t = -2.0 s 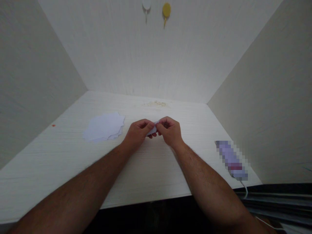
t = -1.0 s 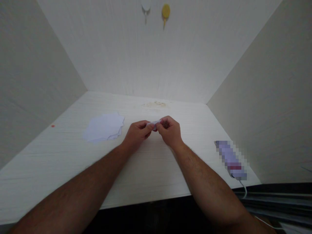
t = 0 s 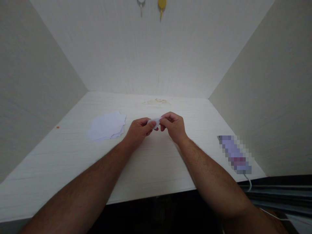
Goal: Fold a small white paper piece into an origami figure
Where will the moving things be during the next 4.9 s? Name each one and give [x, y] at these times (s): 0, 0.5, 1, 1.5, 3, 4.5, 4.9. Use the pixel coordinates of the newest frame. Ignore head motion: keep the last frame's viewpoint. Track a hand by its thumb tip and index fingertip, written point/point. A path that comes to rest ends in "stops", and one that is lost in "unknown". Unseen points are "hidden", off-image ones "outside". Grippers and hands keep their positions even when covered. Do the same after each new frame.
left hand: [156, 122]/[155, 128] [156, 122]/[156, 128] [158, 121]/[157, 126] [157, 122]/[156, 129] [156, 122]/[156, 127] [157, 125]/[156, 117] [158, 123]/[157, 126]
right hand: [159, 120]/[162, 121] [161, 119]/[162, 118] [156, 118]/[159, 119] [157, 118]/[159, 120] [158, 118]/[158, 116] [159, 121]/[162, 118] [158, 121]/[162, 123]

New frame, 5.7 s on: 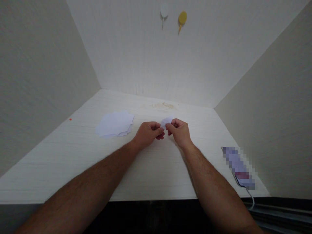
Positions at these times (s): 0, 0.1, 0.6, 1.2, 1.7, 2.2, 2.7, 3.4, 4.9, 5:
left hand: [165, 130]/[164, 132] [165, 129]/[163, 131] [161, 127]/[161, 122] [161, 127]/[159, 125] [161, 127]/[159, 125] [162, 126]/[158, 124] [161, 125]/[157, 121] [161, 126]/[158, 125] [162, 126]/[159, 129] [162, 126]/[160, 129]
right hand: [165, 125]/[168, 128] [165, 125]/[168, 128] [164, 126]/[167, 121] [163, 127]/[164, 126] [163, 127]/[163, 127] [164, 129]/[163, 128] [164, 128]/[166, 123] [162, 125]/[164, 127] [162, 128]/[166, 130] [162, 127]/[166, 130]

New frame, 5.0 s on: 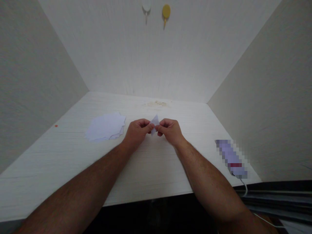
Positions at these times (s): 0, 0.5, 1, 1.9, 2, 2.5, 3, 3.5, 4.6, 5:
left hand: [155, 125]/[153, 128] [154, 127]/[152, 129] [156, 125]/[155, 125] [150, 124]/[150, 122] [150, 123]/[150, 122] [151, 126]/[151, 121] [149, 128]/[147, 117] [150, 126]/[147, 120] [156, 127]/[152, 125] [156, 127]/[152, 126]
right hand: [155, 126]/[159, 129] [152, 127]/[158, 131] [155, 124]/[158, 128] [159, 126]/[159, 119] [157, 126]/[157, 120] [157, 125]/[157, 117] [153, 129]/[156, 128] [155, 129]/[157, 128] [161, 122]/[161, 124] [160, 121]/[162, 121]

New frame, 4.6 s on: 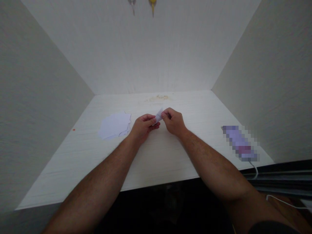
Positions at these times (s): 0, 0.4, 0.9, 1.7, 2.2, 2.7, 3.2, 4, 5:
right hand: [162, 114]/[163, 117] [162, 114]/[163, 113] [159, 119]/[158, 116] [161, 123]/[157, 121] [157, 123]/[158, 124] [156, 122]/[158, 121] [157, 121]/[159, 121] [159, 121]/[160, 120] [161, 118]/[162, 119]

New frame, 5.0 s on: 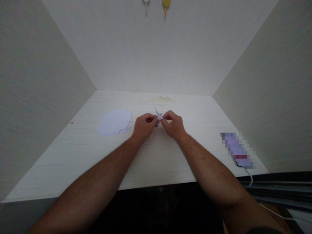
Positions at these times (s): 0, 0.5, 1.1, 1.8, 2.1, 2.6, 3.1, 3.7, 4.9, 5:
right hand: [162, 119]/[164, 120] [161, 117]/[164, 118] [161, 119]/[161, 115] stops

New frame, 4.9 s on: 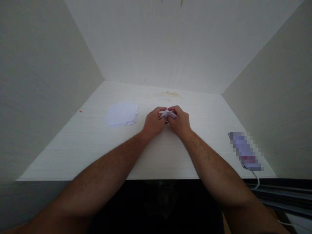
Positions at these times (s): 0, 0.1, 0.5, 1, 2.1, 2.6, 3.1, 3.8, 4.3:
right hand: [170, 116]/[168, 111] [170, 115]/[168, 111] [170, 115]/[167, 112] [170, 113]/[165, 111] [170, 117]/[166, 108] [167, 118]/[164, 118] [170, 114]/[170, 114] [170, 113]/[170, 109] [170, 112]/[171, 109]

